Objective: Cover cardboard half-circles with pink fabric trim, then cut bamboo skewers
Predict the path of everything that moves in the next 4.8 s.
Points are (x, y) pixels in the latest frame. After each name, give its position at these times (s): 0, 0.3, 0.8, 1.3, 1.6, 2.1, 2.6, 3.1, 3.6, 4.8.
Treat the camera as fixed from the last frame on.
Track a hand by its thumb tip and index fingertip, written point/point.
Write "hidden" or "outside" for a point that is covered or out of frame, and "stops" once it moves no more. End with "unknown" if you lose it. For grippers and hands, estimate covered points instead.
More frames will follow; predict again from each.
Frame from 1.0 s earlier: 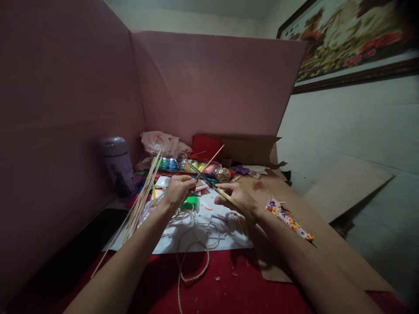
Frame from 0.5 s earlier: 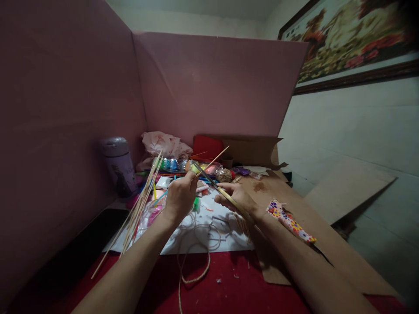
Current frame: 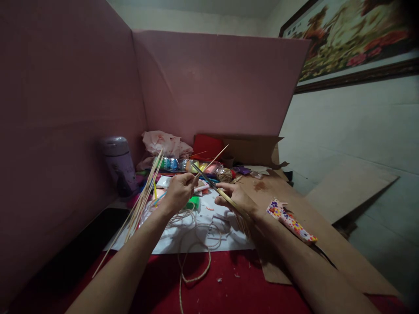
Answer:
gold-handled scissors: (220, 191) (220, 191) (218, 191) (218, 192) (219, 192) (217, 193) (200, 204) (205, 206) stops
thin bamboo skewer: (212, 161) (212, 162) (212, 162) (213, 162) (213, 164) (201, 157) (213, 156) (216, 182) (215, 186) (224, 186)
left hand: (199, 180)/(194, 190) (201, 179)/(197, 189) (197, 177)/(194, 188) (199, 178)/(196, 189) (200, 179)/(196, 189) (189, 173)/(189, 182) (199, 174)/(195, 185) (207, 185)/(201, 193) (208, 188)/(202, 194) (192, 170)/(192, 179)
right hand: (212, 202)/(210, 191) (212, 203)/(213, 195) (210, 201)/(209, 191) (210, 202)/(209, 190) (210, 203)/(210, 193) (208, 201)/(208, 190) (205, 207)/(199, 198) (219, 184)/(216, 174) (218, 187)/(216, 182) (232, 186)/(227, 191)

